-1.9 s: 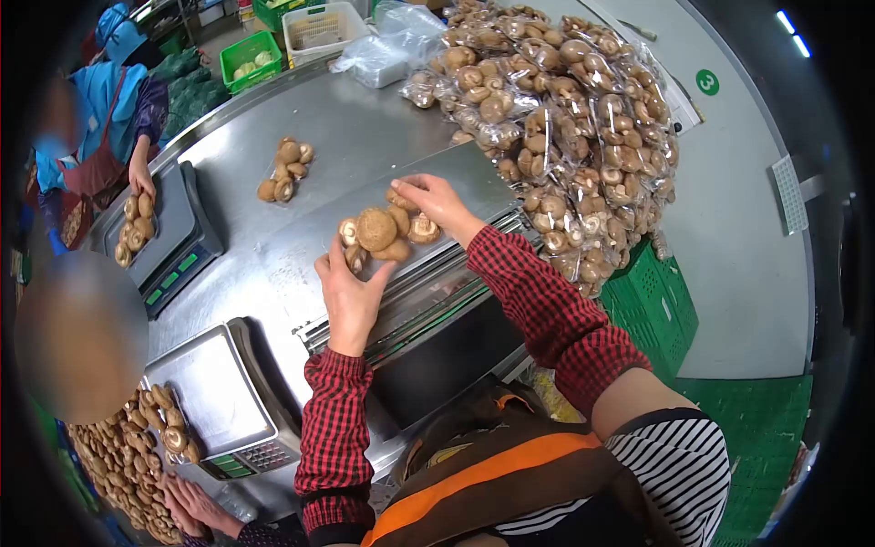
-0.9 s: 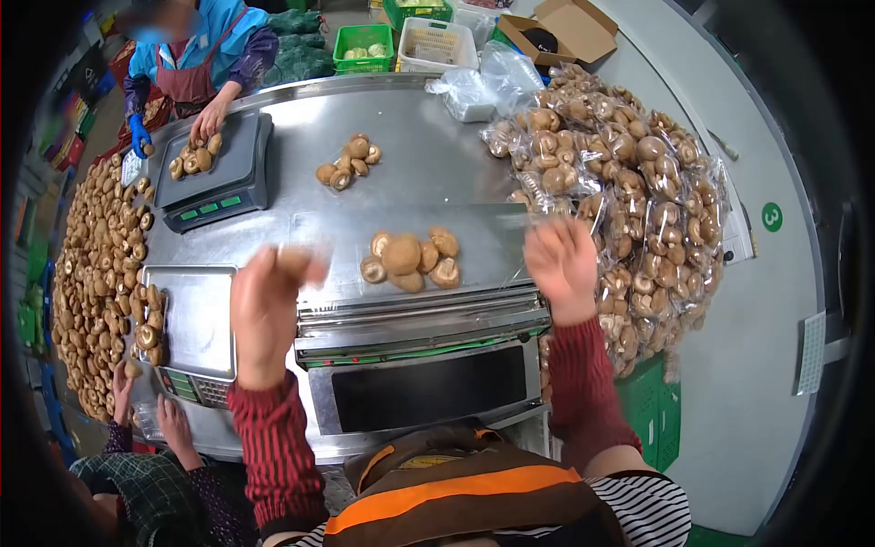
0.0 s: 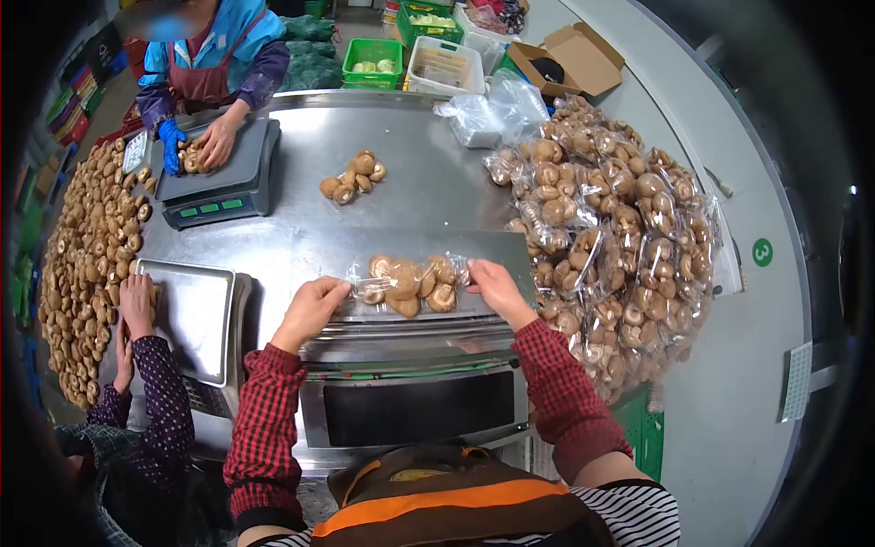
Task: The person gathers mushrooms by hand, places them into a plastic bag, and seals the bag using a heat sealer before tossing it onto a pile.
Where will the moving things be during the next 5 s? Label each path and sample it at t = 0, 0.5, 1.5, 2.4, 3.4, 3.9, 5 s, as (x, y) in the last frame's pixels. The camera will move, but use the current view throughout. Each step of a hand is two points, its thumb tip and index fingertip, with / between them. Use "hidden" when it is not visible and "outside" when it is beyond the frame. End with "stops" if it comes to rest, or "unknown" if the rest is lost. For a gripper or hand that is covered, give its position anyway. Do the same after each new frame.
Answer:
clear tray of brown mushrooms: (409, 283) (422, 388) (477, 504) (711, 277) hidden hidden hidden
clear tray of brown mushrooms: (148, 297) (148, 297) (148, 297) hidden (181, 302) (187, 301) (409, 284)
left hand: (348, 284)/(349, 299) (357, 379)/(351, 397) (456, 478)/(483, 453) (580, 380)/(580, 386) (175, 346)/(166, 333) (179, 322)/(161, 306) (335, 344)/(315, 351)
right hand: (470, 261)/(465, 275) (500, 381)/(487, 394) (487, 491)/(472, 492) (724, 297)/(718, 296) (215, 280)/(222, 278) (191, 293)/(217, 262) (482, 336)/(497, 343)

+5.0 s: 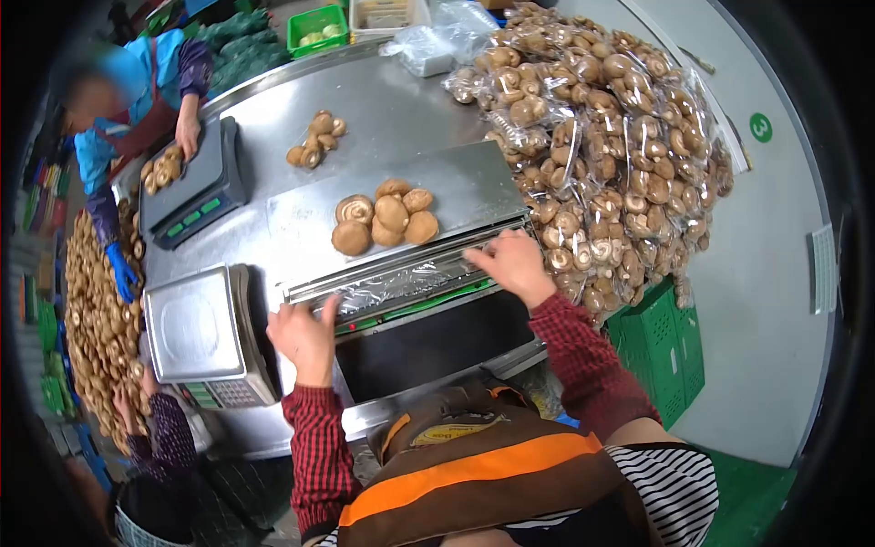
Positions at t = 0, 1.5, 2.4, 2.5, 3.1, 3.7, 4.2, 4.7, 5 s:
clear tray of brown mushrooms: (384, 219) (388, 233) (478, 394) (485, 418) (717, 205) hidden hidden hidden hidden
clear tray of brown mushrooms: (316, 139) (316, 139) (316, 139) (316, 139) (316, 139) (316, 139) (316, 138) (329, 131) (381, 209)
left hand: (327, 299)/(311, 312) (324, 248)/(329, 263) (430, 346)/(439, 353) (439, 364)/(454, 371) (669, 237)/(680, 253) (248, 209)/(255, 205) (298, 161)/(296, 170) (300, 150)/(291, 145) (336, 233)/(321, 219)
right hand: (473, 252)/(493, 257) (455, 198)/(446, 210) (487, 394)/(489, 377) (480, 409)/(473, 393) (720, 236)/(724, 216) (574, 115)/(577, 109) (324, 106)/(339, 112) (362, 102)/(361, 117) (418, 185)/(425, 193)

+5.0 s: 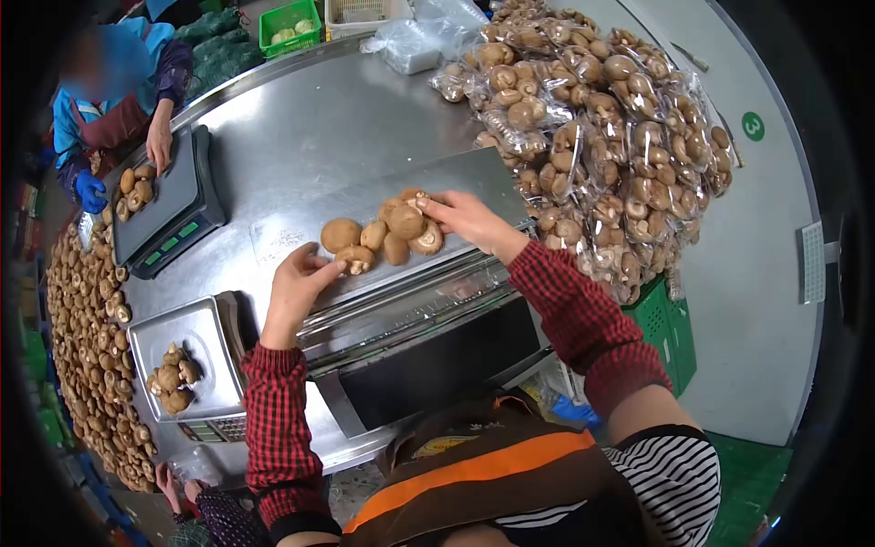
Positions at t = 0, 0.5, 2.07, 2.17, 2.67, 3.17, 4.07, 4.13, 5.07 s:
clear tray of brown mushrooms: (383, 234) (385, 239) (432, 348) (442, 358) (482, 370) (552, 421) hidden hidden hidden
left hand: (335, 264)/(314, 245) (322, 333)/(319, 356) (360, 358)/(361, 378) (370, 370)/(373, 387) (448, 344)/(438, 355) (559, 410)/(563, 413) (356, 325)/(328, 321) (327, 312)/(267, 311) (334, 331)/(316, 341)
right hand: (422, 204)/(426, 209) (492, 262)/(511, 276) (509, 321)/(503, 327) (520, 337)/(515, 341) (520, 362)/(516, 362) (575, 411)/(573, 376) (395, 142)/(387, 137) (322, 175)/(319, 153) (469, 275)/(491, 272)

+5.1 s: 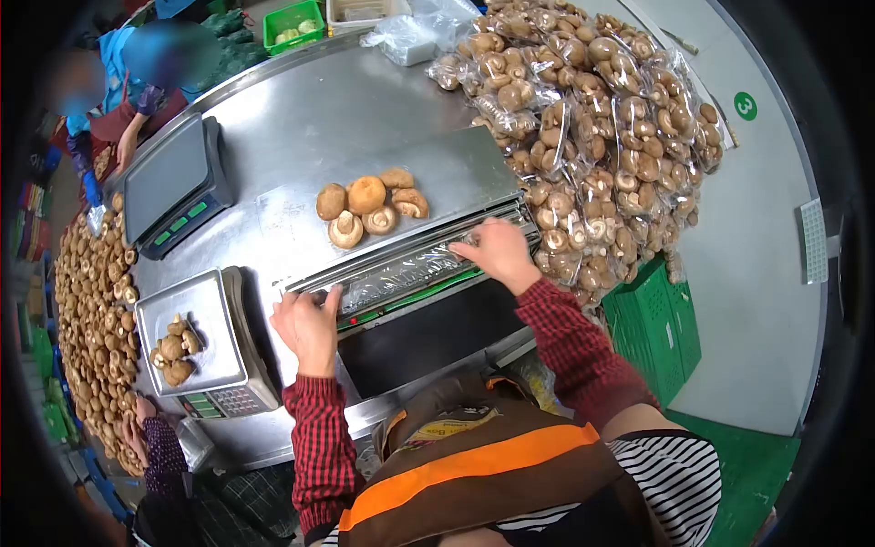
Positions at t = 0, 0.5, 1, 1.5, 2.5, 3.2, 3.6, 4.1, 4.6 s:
clear tray of brown mushrooms: (370, 206) (370, 206) (369, 212) (400, 266) (492, 414) (689, 43) hidden hidden hidden
clear tray of brown mushrooms: (175, 350) (175, 350) (175, 350) (175, 350) (175, 350) (175, 350) (175, 350) (217, 261) (383, 199)
left hand: (330, 291)/(313, 303) (252, 180)/(267, 169) (347, 251)/(314, 204) (318, 274)/(329, 291) (464, 384)/(476, 374) (364, 298)/(372, 294) (210, 348)/(180, 359) (239, 292)/(177, 275) (361, 241)/(304, 217)
right hand: (460, 240)/(482, 239) (432, 94)/(418, 106) (406, 154)/(435, 176) (485, 218)/(469, 228) (485, 399)/(471, 393) (663, 49)/(657, 49) (204, 262)/(227, 250) (233, 213)/(245, 215) (440, 169)/(447, 174)

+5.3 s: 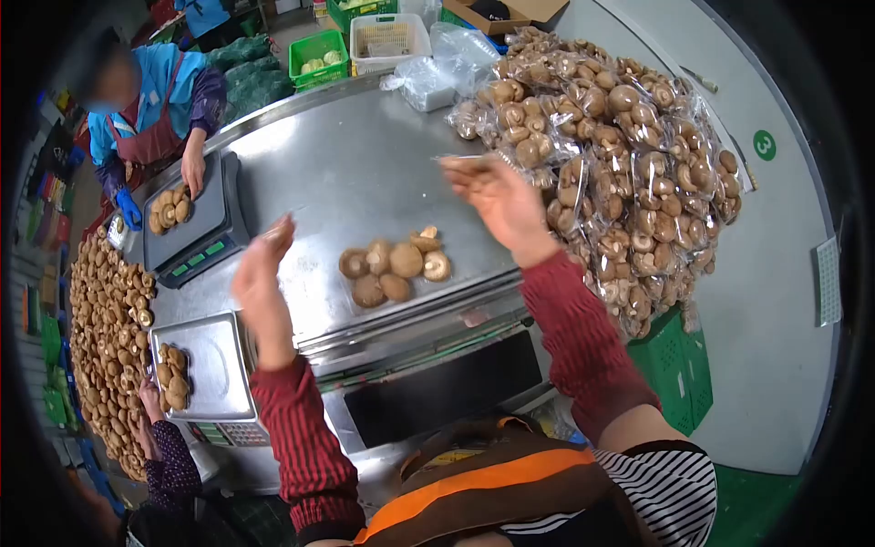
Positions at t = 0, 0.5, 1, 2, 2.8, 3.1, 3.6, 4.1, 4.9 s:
clear tray of brown mushrooms: (394, 267) (392, 277) (415, 300) (508, 473) (746, 105) hidden hidden hidden hidden
clear tray of brown mushrooms: (170, 208) (170, 208) (170, 208) (170, 208) (170, 208) (170, 208) (366, 265) (380, 273) (377, 276)
left hand: (265, 246)/(285, 237) (374, 319)/(344, 265) (331, 313)/(339, 336) (481, 432)/(491, 419) (502, 312)/(506, 318) (316, 337)/(288, 332) (345, 269)/(315, 247) (332, 355)/(311, 361) (355, 316)/(325, 259)
right hand: (491, 163)/(475, 180) (426, 222)/(446, 241) (490, 256)/(473, 265) (495, 468)/(482, 469) (733, 113)/(716, 104) (361, 179)/(364, 181) (348, 254)/(351, 240) (467, 310)/(493, 306) (410, 213)/(409, 229)

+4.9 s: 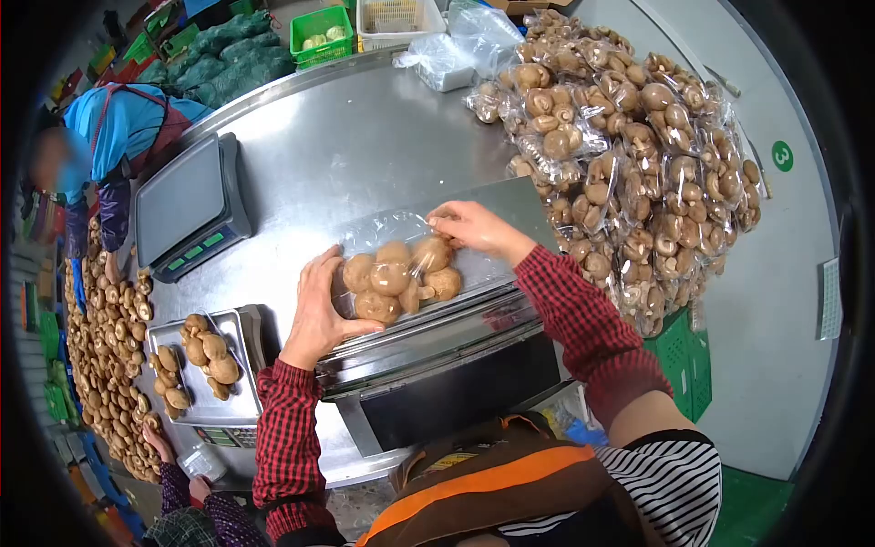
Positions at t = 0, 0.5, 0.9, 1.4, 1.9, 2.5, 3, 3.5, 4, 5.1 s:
clear tray of brown mushrooms: (399, 278) (403, 277) (445, 386) (495, 400) (538, 475) (762, 124) hidden hidden hidden hidden
clear tray of brown mushrooms: (209, 354) (209, 354) (209, 354) (209, 354) (209, 354) (209, 354) (209, 354) (211, 338) (415, 263) (416, 268)
left hand: (377, 324)/(342, 260) (334, 299)/(328, 301) (372, 385)/(375, 407) (460, 379)/(447, 390) (604, 494)/(608, 483) (478, 367)/(487, 363) (242, 393)/(202, 409) (231, 374)/(187, 364) (387, 299)/(367, 240) (379, 287)/(356, 250)
right hand: (437, 208)/(433, 225) (456, 234)/(454, 244) (526, 354)/(510, 360) (547, 382)/(538, 385) (555, 453)/(540, 432) (747, 120)/(737, 119) (182, 316)/(199, 292) (205, 306)/(214, 281) (452, 253)/(473, 245) (464, 192)/(453, 204)

